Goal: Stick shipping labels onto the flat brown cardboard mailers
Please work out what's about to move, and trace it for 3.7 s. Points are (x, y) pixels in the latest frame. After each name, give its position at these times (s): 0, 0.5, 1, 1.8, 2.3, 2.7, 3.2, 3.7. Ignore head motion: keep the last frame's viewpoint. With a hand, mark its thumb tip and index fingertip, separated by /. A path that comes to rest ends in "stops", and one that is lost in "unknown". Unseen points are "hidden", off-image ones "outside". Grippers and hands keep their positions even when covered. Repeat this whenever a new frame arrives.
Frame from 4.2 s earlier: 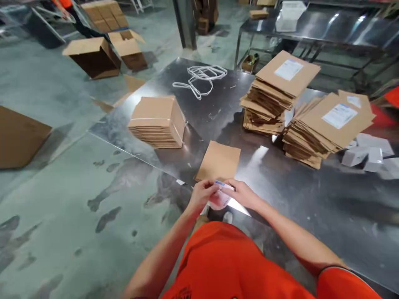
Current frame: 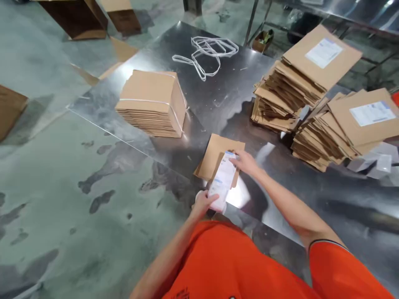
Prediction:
strip of shipping labels: (218, 194) (211, 195) hidden hidden (231, 203) (223, 201) (216, 197) (210, 193)
flat brown cardboard mailer: (221, 159) (221, 159) (221, 159) (375, 130) (361, 124) stops
white shipping label: (227, 167) (222, 157) (224, 153) (381, 125) (364, 121) stops
left hand: (218, 195)/(215, 197) (207, 201)/(207, 206) unknown
right hand: (231, 161)/(230, 159) (225, 155)/(228, 142) (215, 163)/(213, 152) (393, 163)/(384, 164) (238, 194)/(234, 188) (223, 192)/(225, 195) (225, 160)/(227, 149) (210, 167)/(210, 155)

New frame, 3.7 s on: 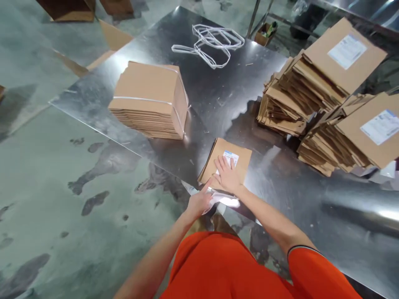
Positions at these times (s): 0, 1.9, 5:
strip of shipping labels: (215, 199) (234, 216) hidden
left hand: (211, 197)/(211, 202) (239, 221)/(234, 211) unknown
right hand: (215, 171)/(215, 158) (239, 211)/(236, 210) unknown

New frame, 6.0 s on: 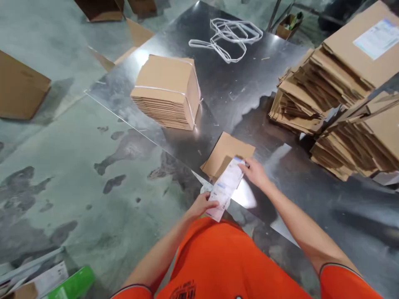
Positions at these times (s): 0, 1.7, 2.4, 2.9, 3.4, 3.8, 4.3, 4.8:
strip of shipping labels: (221, 198) (215, 186) (227, 194) (239, 201) (229, 205) (226, 208) (231, 208) (219, 189)
flat brown cardboard mailer: (228, 158) (228, 158) outside outside stops
white shipping label: (233, 172) (227, 158) outside outside stops
left hand: (219, 203)/(217, 201) (208, 183)/(214, 184) unknown
right hand: (238, 166)/(239, 168) (228, 158)/(231, 147) outside (262, 189)/(261, 164) (237, 199)/(242, 199) (228, 212)/(237, 215) (238, 198)/(241, 203) (236, 162)/(239, 156)

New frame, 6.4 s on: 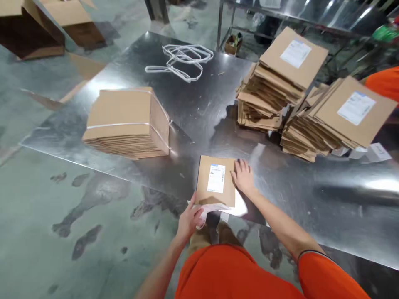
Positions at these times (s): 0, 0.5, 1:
strip of shipping labels: (209, 212) (229, 202) (184, 216)
flat brown cardboard mailer: (216, 180) (315, 144) outside
white shipping label: (216, 178) (319, 137) outside
left hand: (201, 208)/(204, 209) (229, 211)/(225, 208) (188, 225)/(188, 223)
right hand: (231, 174)/(232, 166) (327, 167)/(341, 153) (294, 134)/(297, 117)

